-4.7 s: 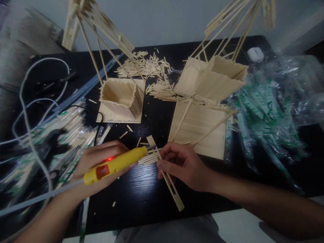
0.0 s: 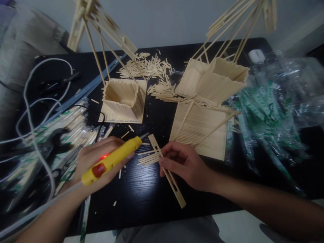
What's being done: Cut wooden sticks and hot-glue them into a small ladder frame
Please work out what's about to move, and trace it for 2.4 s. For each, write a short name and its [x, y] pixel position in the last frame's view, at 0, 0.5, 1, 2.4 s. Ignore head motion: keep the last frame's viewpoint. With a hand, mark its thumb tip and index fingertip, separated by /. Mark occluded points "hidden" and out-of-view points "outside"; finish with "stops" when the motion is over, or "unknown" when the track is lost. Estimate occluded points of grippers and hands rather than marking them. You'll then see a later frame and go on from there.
yellow hot glue gun: [113, 160] [118, 163] [119, 167] [113, 166]
left hand: [131, 154]/[128, 155] [131, 156]/[130, 159] [131, 160]/[131, 163] [131, 160]/[130, 164]

